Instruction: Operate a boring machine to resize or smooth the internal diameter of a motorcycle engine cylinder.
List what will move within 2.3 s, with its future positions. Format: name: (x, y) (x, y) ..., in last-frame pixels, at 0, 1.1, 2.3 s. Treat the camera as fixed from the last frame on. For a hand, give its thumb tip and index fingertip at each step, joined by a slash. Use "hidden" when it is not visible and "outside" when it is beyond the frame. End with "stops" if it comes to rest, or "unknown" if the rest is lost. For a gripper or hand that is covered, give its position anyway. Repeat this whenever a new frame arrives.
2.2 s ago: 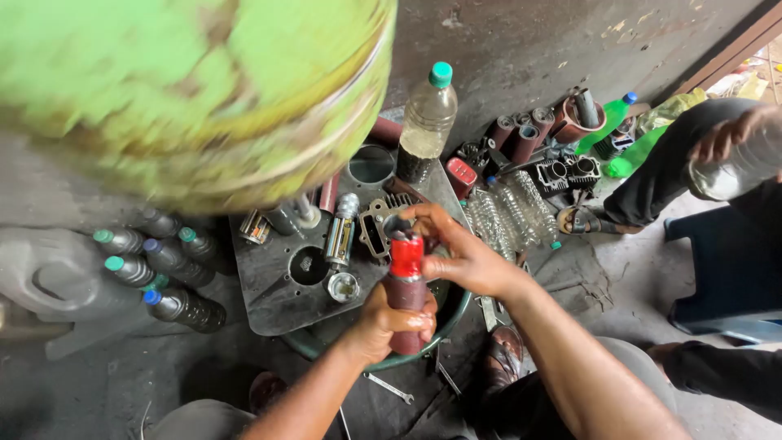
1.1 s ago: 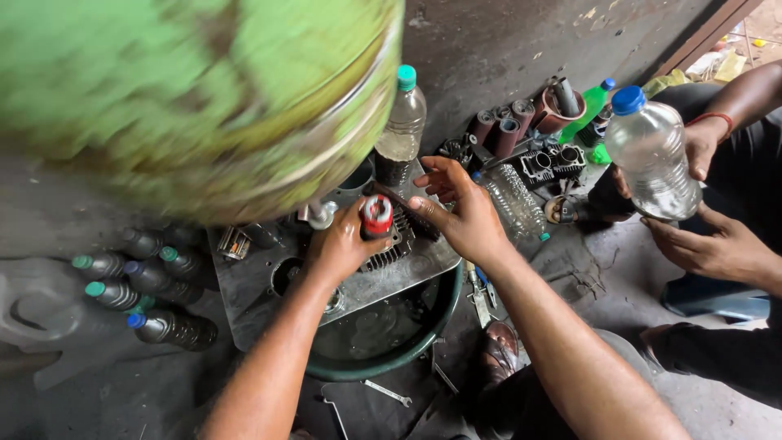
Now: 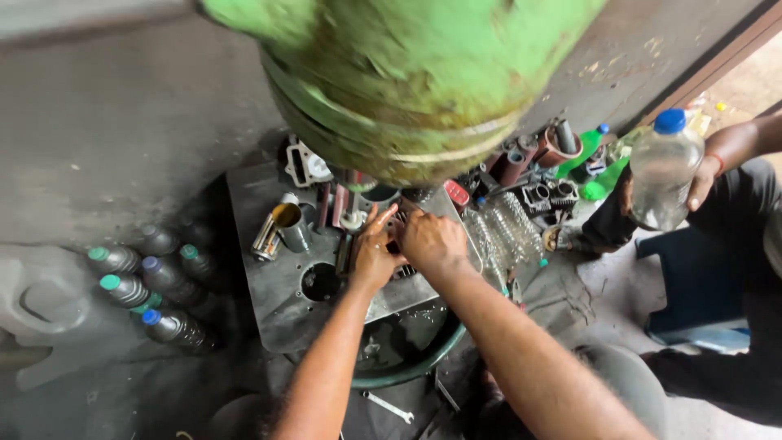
green boring machine with two handles: (415, 73) (415, 73) (442, 38)
left hand: (413, 260)/(404, 233) (420, 261)/(405, 209) (444, 182)/(429, 130)
right hand: (399, 226)/(422, 226) (443, 248)/(436, 234) (560, 107)/outside

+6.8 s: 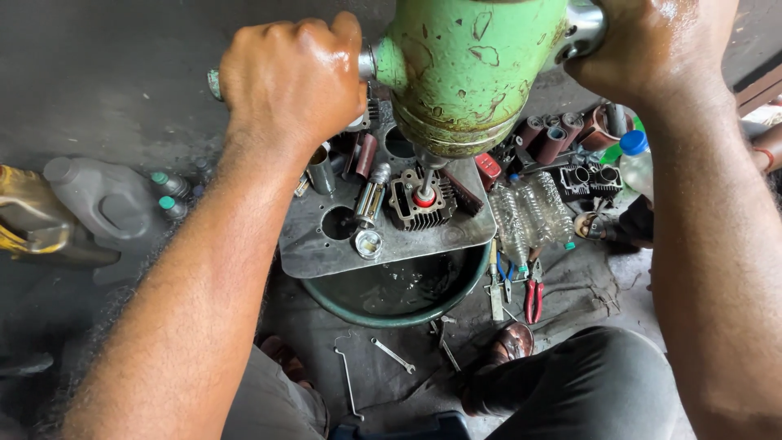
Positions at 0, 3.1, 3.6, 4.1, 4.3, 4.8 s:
left hand: (338, 66)/(329, 55) (336, 36)/(336, 20) unknown

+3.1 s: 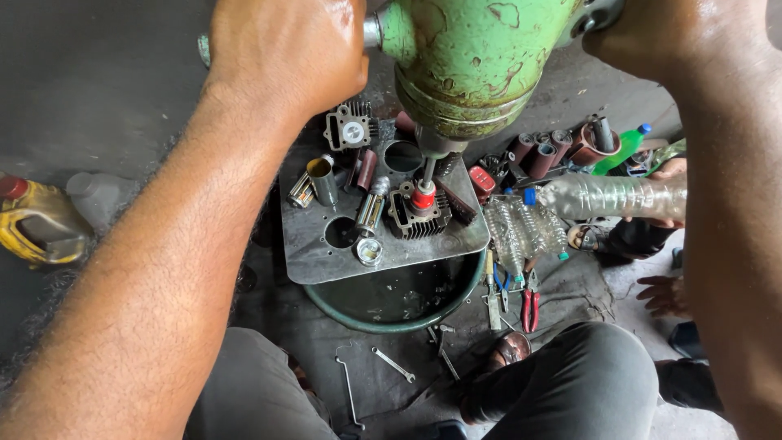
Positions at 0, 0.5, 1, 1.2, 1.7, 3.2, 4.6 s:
green boring machine with two handles: (477, 55) (479, 56) (480, 58) (475, 64) (473, 68) (467, 81) (475, 69)

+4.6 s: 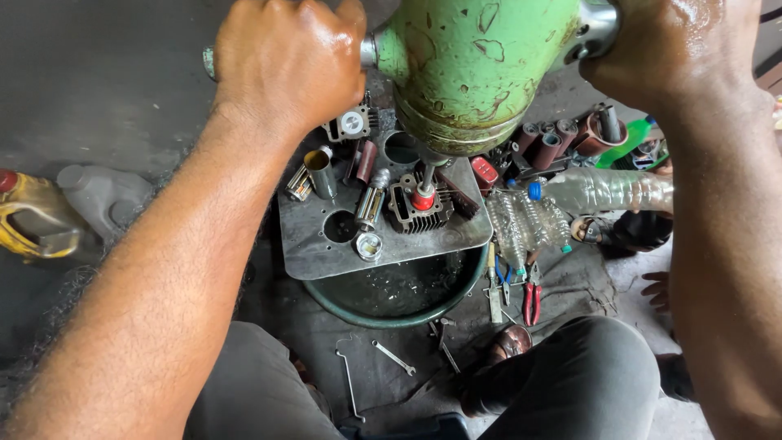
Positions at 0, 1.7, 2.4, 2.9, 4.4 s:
green boring machine with two handles: (474, 64) (491, 56) (465, 67) (472, 72) (486, 79)
left hand: (330, 51)/(341, 20) (321, 23)/(331, 22) (312, 39)/(317, 20) (324, 54)/(328, 50) (355, 97)/(352, 101)

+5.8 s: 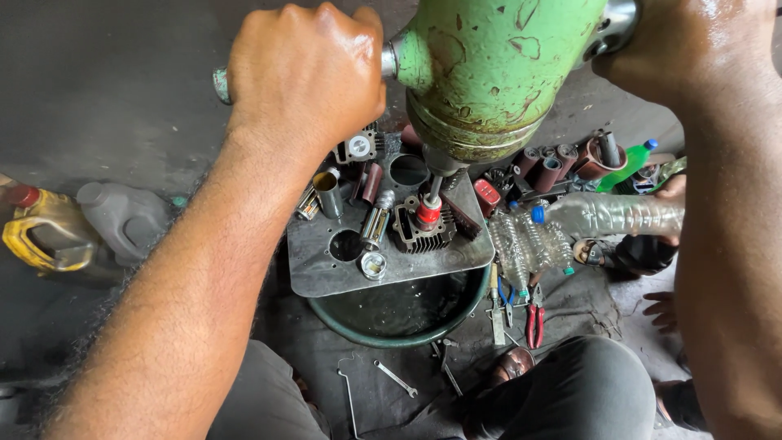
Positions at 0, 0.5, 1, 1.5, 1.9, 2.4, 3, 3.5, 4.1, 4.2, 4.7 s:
left hand: (357, 68)/(345, 48) (353, 37)/(349, 23) (329, 37)/(336, 22) (334, 44)/(341, 18) (346, 51)/(348, 47) (340, 54)/(345, 39) (358, 35)/(361, 41) (361, 31)/(358, 43) (356, 55)/(352, 61) (352, 64)/(349, 63) (372, 117)/(350, 81)

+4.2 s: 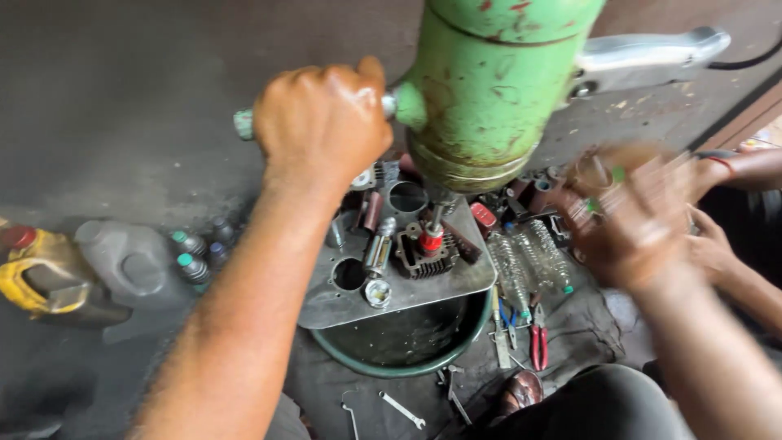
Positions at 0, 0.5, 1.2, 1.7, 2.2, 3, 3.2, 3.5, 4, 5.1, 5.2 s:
green boring machine with two handles: (491, 88) (478, 97) (471, 99) (471, 99) (485, 94) (490, 102) (487, 103) (483, 106) (485, 112) (493, 121) (494, 122)
left hand: (362, 99)/(359, 98) (381, 146)/(360, 114) (377, 143)/(348, 111) (365, 138)/(347, 107) (362, 96)/(357, 83) (356, 102)/(357, 98) (350, 104)/(354, 102) (338, 108)/(345, 110) (340, 118)/(349, 119) (352, 130)/(360, 140) (353, 132)/(361, 143)
right hand: (549, 204)/(563, 179) (562, 142)/(576, 18) (560, 112)/(580, 14) (557, 116)/(584, 18) (571, 102)/(607, 8) (602, 100)/(616, 49) (603, 97)/(615, 54) (605, 93)/(609, 61) (607, 100)/(610, 78) (590, 131)/(599, 109) (587, 132)/(596, 108)

